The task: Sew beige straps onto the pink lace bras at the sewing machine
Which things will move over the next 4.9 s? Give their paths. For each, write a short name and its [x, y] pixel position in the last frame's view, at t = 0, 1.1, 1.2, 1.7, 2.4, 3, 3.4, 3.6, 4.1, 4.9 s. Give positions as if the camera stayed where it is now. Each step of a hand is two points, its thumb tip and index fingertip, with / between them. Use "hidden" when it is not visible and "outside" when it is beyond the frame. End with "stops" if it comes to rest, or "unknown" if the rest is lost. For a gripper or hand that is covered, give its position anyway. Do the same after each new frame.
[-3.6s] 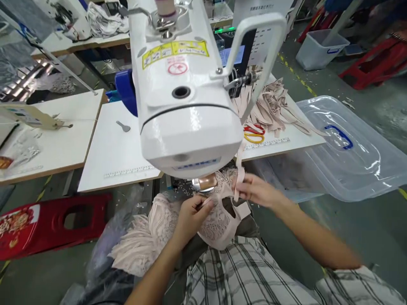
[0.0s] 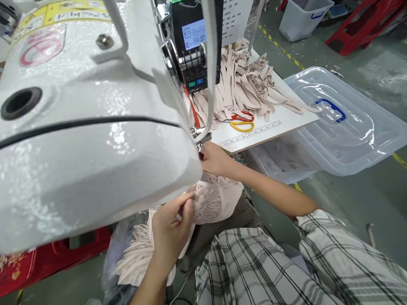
pink lace bra: [213, 199] [217, 195] [218, 196] [220, 198] [215, 196] [209, 198] [210, 198] [210, 198] [233, 215] [229, 236]
beige strap: hidden hidden hidden hidden hidden hidden hidden hidden [212, 183] [211, 203]
left hand: [187, 200]/[193, 194] [207, 199]/[201, 184] [205, 198]/[201, 183] [205, 197]/[202, 181] [191, 197]/[182, 187] [188, 196]/[178, 188] [188, 194]/[180, 196] [186, 195]/[177, 193] [206, 209]/[208, 207] [208, 210]/[209, 223]

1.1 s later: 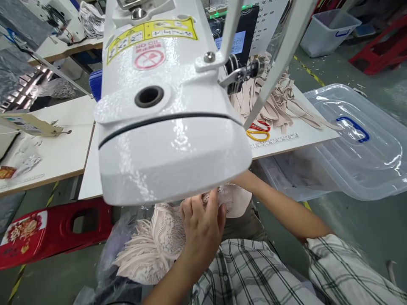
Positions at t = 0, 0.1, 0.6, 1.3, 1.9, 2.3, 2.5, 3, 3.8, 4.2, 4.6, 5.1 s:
pink lace bra: [230, 199] [232, 200] [233, 203] [228, 200] [222, 201] [223, 201] [223, 201] [246, 222] [239, 242] [234, 237] [229, 234] [220, 225]
beige strap: hidden hidden hidden hidden hidden hidden hidden [226, 187] [223, 207] [219, 210] [218, 209] [200, 211]
red and yellow scissors: [257, 130] [257, 130] [257, 130] [257, 130] [257, 130] [257, 130] [257, 130] [257, 130] [257, 130] [257, 130] [257, 130] [249, 132]
left hand: [219, 202]/[215, 187] [217, 201]/[215, 185] [217, 200]/[217, 183] [204, 198]/[196, 186] [201, 196]/[191, 187] [202, 195]/[193, 195] [200, 195]/[191, 192] [219, 212]/[219, 211] [220, 213]/[219, 226] [221, 219]/[219, 221] [217, 219]/[218, 220] [202, 216]/[201, 219]

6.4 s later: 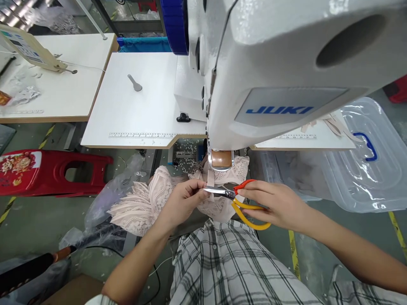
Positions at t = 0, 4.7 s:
pink lace bra: [219, 206] [211, 187]
red and yellow scissors: [237, 198] [275, 119]
right hand: [246, 206]/[238, 194] [223, 204]/[219, 199]

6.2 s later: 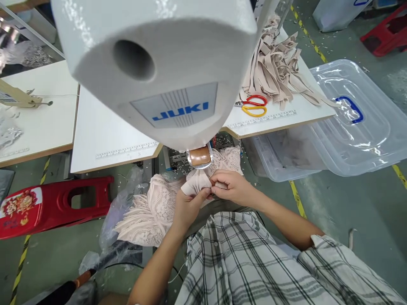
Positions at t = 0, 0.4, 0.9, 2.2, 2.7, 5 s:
pink lace bra: [200, 183] [199, 179] [206, 180] [207, 191] [188, 166] hidden
left hand: [211, 188]/[211, 194] [207, 185]/[208, 188] [214, 187]/[216, 187] [159, 201]/[174, 167] [196, 179]/[203, 166] [201, 174]/[196, 155]
right hand: [212, 188]/[213, 192] [220, 178]/[216, 179] [220, 184]/[223, 182] [215, 180]/[209, 179] [207, 156]/[212, 160] unknown

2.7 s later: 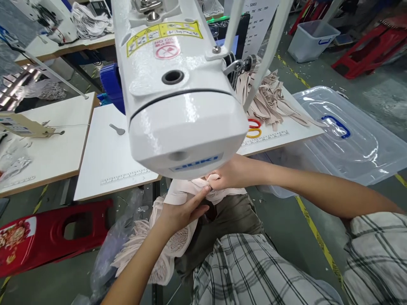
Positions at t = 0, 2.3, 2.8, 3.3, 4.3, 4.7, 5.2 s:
pink lace bra: [194, 191] hidden [214, 189] [210, 187] [229, 193] [221, 206] [214, 201]
left hand: [202, 204]/[207, 190] [206, 198]/[201, 179] [208, 197]/[201, 177] [205, 197]/[197, 179] [225, 212]/[222, 217] [216, 206]/[214, 216] [211, 204]/[215, 213]

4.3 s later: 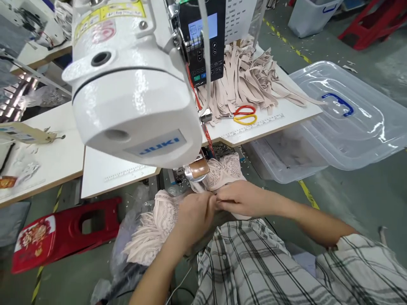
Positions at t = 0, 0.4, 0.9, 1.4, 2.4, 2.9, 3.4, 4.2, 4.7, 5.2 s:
pink lace bra: [219, 180] [211, 192] [206, 188] [212, 183] [203, 192] [200, 195] [198, 193] [198, 189] [220, 198] [192, 181]
red and yellow scissors: [241, 115] [241, 115] [241, 115] [239, 113] [215, 199] [220, 202] [202, 200] [217, 155] [229, 118] [229, 118]
left hand: [214, 197]/[214, 202] [205, 192]/[206, 202] [202, 191]/[207, 199] [201, 187]/[201, 198] [193, 191]/[194, 200] [188, 191]/[192, 199] [189, 190]/[191, 200] [192, 190]/[196, 200] [208, 204]/[220, 187] [215, 199]/[199, 173]
right hand: [216, 203]/[222, 208] [212, 191]/[207, 185] [206, 189]/[205, 190] [238, 129]/[231, 124] [224, 203]/[219, 196] [234, 210]/[225, 196] [216, 203]/[211, 193] [215, 176]/[211, 169] [215, 173]/[220, 180] [201, 163]/[204, 162]

